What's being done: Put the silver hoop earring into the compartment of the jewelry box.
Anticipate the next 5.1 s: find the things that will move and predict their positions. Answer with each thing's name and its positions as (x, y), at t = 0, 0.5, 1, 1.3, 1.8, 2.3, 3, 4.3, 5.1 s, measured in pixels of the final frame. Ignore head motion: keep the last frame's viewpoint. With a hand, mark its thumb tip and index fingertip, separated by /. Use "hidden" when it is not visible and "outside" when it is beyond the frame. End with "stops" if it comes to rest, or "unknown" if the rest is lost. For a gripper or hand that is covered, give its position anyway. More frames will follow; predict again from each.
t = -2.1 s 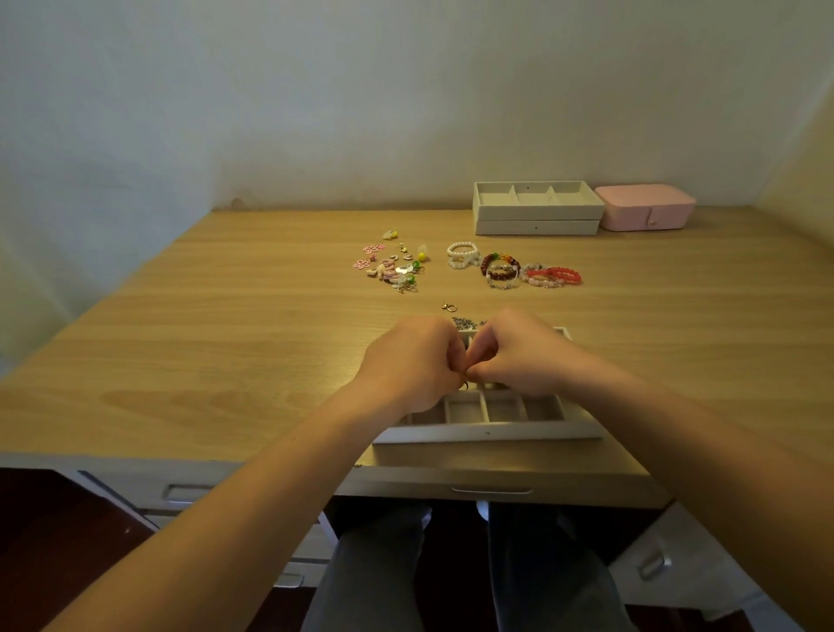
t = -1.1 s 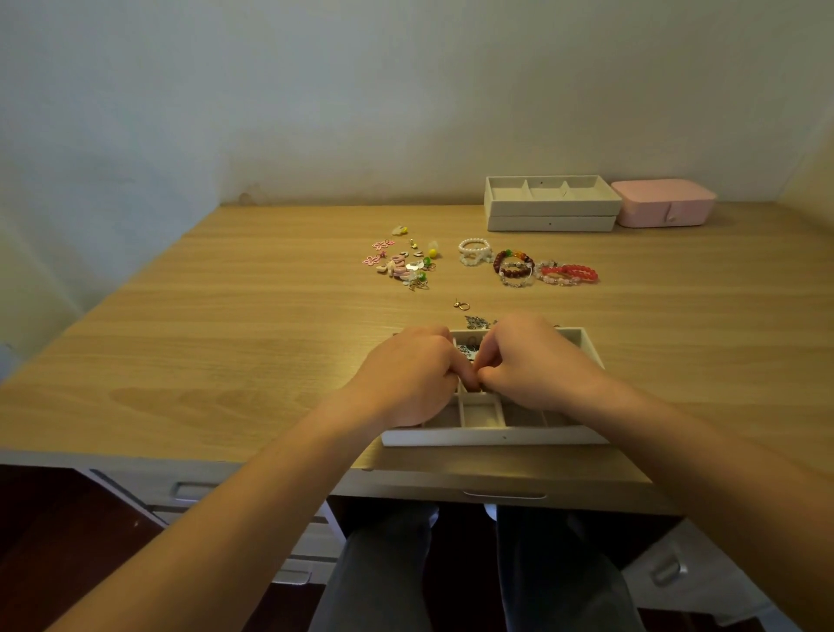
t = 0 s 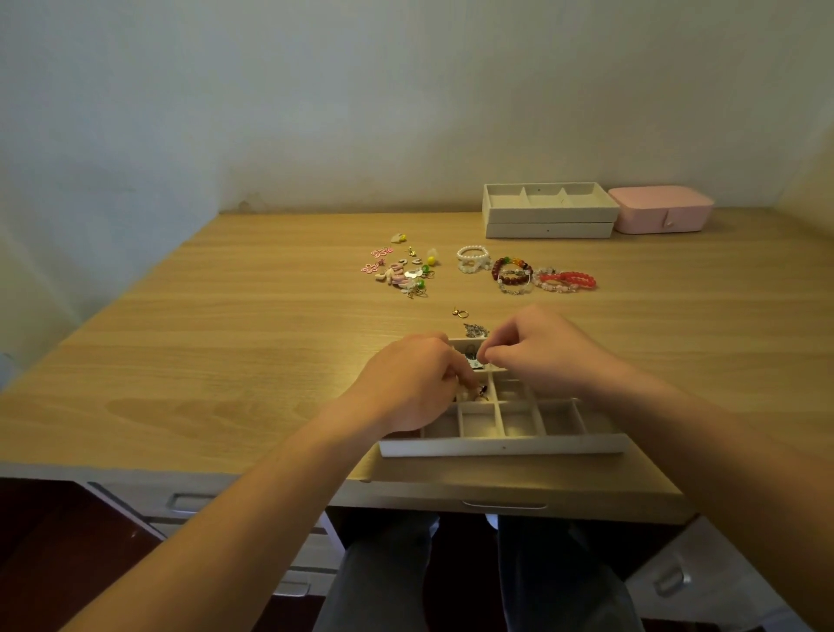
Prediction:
gold hoop earring with dark bead: (460, 313) (460, 313) (452, 288) (448, 273) (458, 263) (463, 271) (479, 262) (477, 345) (474, 384)
left hand: (451, 368)/(482, 380) (420, 295)/(440, 293) (430, 287)/(447, 283) (432, 273)/(449, 270) (458, 270)/(458, 272) (460, 279)/(461, 277) (478, 274)/(467, 252) (472, 344)/(476, 339) (475, 385)/(480, 378)
right hand: (488, 349)/(473, 360) (480, 298)/(460, 295) (449, 301)/(446, 305) (452, 270)/(448, 275) (464, 267)/(453, 266) (464, 274)/(459, 268) (483, 256)/(477, 252) (485, 359)/(481, 326) (475, 391)/(472, 377)

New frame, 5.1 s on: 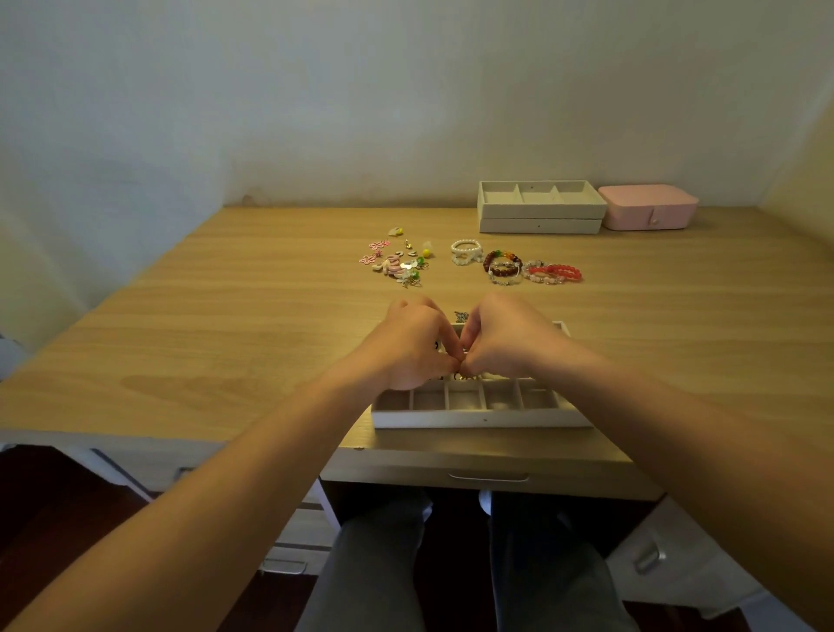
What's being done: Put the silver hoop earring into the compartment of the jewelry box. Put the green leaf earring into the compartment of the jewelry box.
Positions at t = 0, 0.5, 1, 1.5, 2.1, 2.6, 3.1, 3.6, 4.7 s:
gold hoop earring with dark bead: (460, 364) (457, 373) (457, 371) (456, 371) (450, 373) stops
left hand: (461, 364)/(466, 358) (459, 358)/(462, 355) (469, 351)/(465, 349) (430, 344)/(460, 363) (435, 357)/(464, 380) (429, 340)/(457, 352) (446, 335)/(432, 307) (401, 298)/(402, 296) (402, 280)/(408, 277)
right hand: (461, 370)/(459, 357) (472, 344)/(470, 333) (472, 344)/(466, 335) (458, 347)/(453, 341) (461, 346)/(459, 334) (472, 333)/(459, 328) (473, 341)/(468, 343) (436, 297)/(431, 302) (410, 276)/(406, 275)

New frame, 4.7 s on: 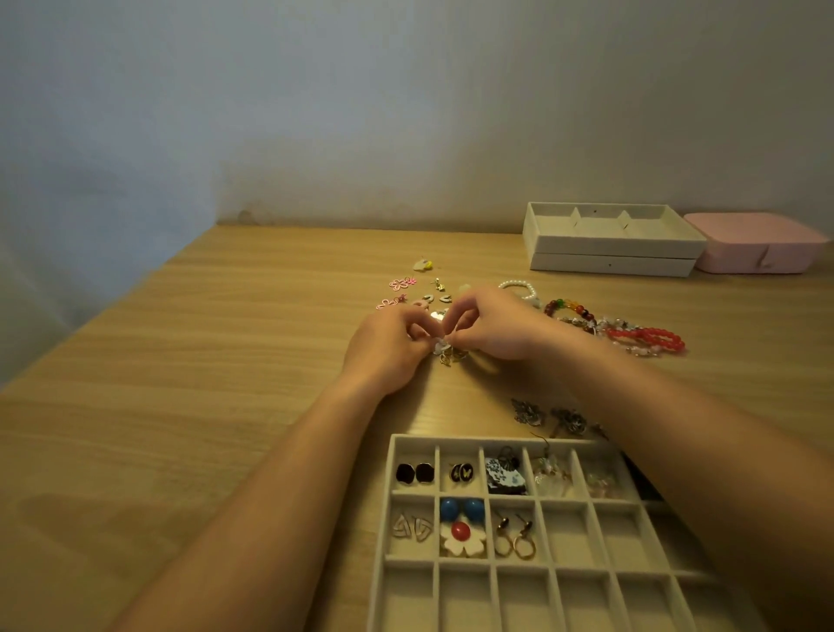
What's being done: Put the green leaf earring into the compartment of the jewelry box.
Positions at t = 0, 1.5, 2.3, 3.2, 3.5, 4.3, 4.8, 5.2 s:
green and white drop earring: (443, 343) (476, 292) (565, 364) (593, 460) (573, 504) hidden hidden (554, 520)
left hand: (435, 342)/(443, 340) (463, 294)/(473, 301) (580, 377)/(586, 375) (604, 491)/(594, 461) (561, 520)/(574, 510) (538, 487)/(551, 484) (532, 501)/(543, 491) (520, 491)/(552, 500)
right hand: (445, 337)/(439, 334) (483, 254)/(486, 266) (569, 340)/(560, 329) (587, 452)/(573, 424) (579, 503)/(564, 483) (548, 540)/(546, 514) (540, 520)/(554, 517) (571, 503)/(543, 503)

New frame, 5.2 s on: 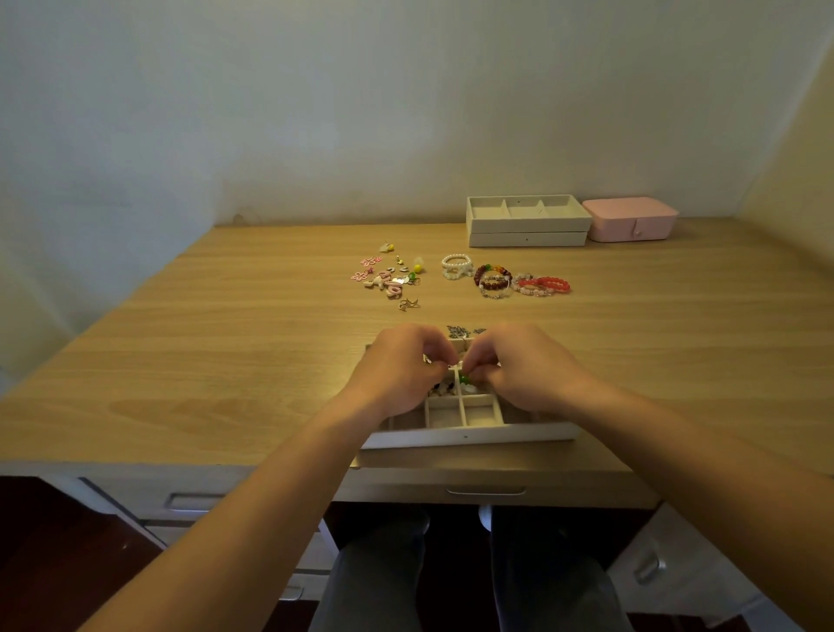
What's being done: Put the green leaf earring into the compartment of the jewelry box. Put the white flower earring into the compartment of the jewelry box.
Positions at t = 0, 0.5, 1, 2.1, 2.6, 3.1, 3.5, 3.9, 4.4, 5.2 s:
green and white drop earring: (404, 279) (404, 279) (404, 279) (402, 280) (412, 256) (449, 255) (463, 257) (476, 274) (482, 294) (477, 335)
left hand: (443, 362)/(459, 361) (430, 368)/(469, 373) (431, 349)/(461, 360) (380, 263)/(391, 252) (409, 258)/(406, 244) (451, 259)/(447, 258) (453, 251)/(462, 265) (457, 258)/(479, 272) (480, 306)/(481, 299) (479, 332)/(472, 331)
right hand: (475, 368)/(459, 371) (493, 368)/(468, 363) (485, 338)/(467, 337) (411, 276)/(407, 275) (417, 251)/(415, 245) (454, 254)/(450, 254) (470, 260)/(468, 252) (478, 263)/(476, 256) (484, 285)/(479, 279) (476, 329)/(470, 323)

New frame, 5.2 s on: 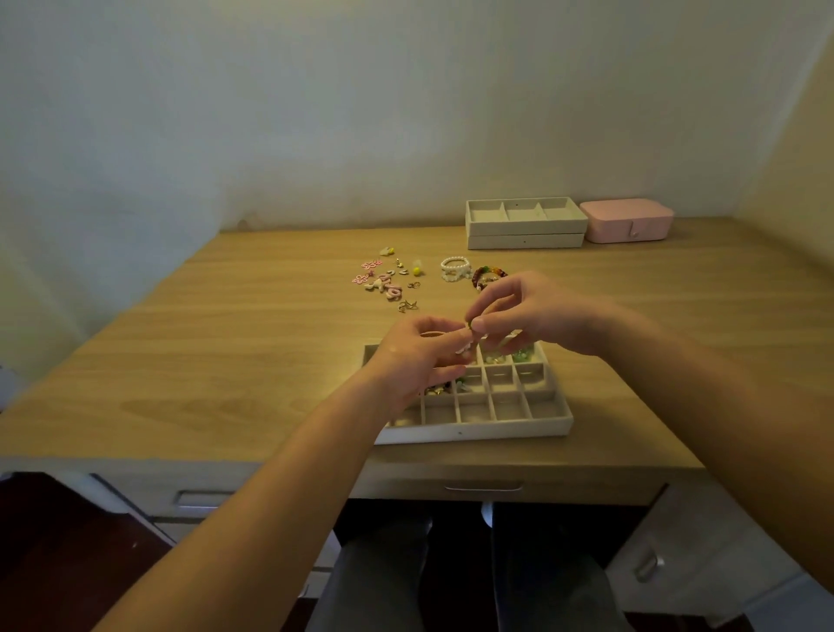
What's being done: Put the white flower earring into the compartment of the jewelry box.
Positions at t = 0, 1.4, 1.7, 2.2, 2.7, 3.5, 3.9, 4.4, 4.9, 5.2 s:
green and white drop earring: (470, 334) (479, 378) stops
left hand: (472, 331)/(467, 330) (482, 381)/(485, 377) (475, 377)/(484, 376) (460, 370)/(477, 376) (436, 360)/(457, 368) (454, 365)/(474, 370) (460, 372)/(479, 380) (435, 357)/(457, 367) (444, 366)/(471, 369) (445, 362)/(471, 368)
right hand: (469, 328)/(464, 322) (477, 374)/(471, 371) (474, 372)/(472, 374) (471, 370)/(470, 376) (470, 365)/(464, 369) (470, 363)/(468, 367) (472, 365)/(472, 372) (480, 352)/(466, 361) (484, 359)/(467, 371) (471, 364)/(470, 368)

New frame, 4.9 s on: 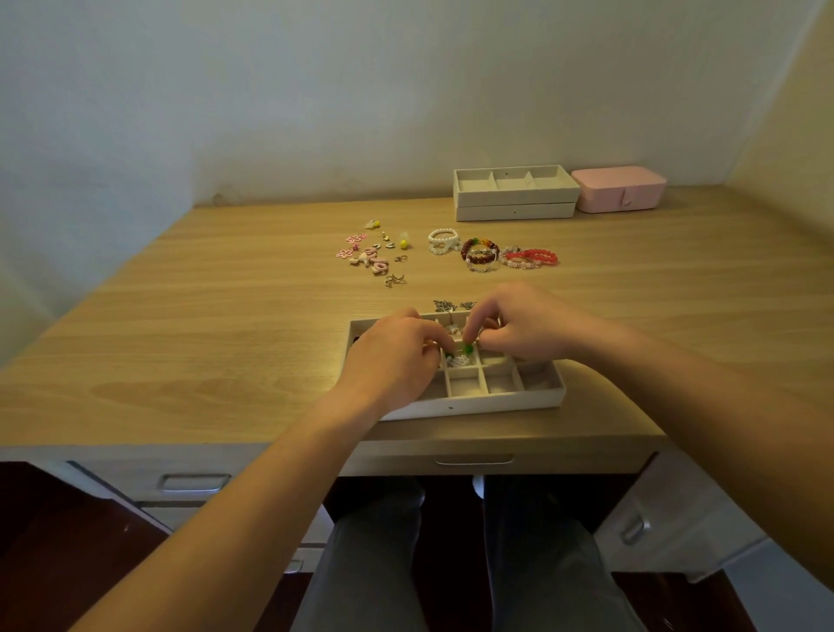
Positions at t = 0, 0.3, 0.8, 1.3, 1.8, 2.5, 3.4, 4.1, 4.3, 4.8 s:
right hand: (475, 333)/(458, 346) (462, 338)/(460, 343) (469, 341)/(455, 348) (464, 337)/(455, 344) (476, 334)/(456, 349) (468, 342)/(450, 356) (481, 326)/(458, 346) (490, 350)/(460, 350) (493, 351)/(462, 349) (496, 342)/(465, 344)

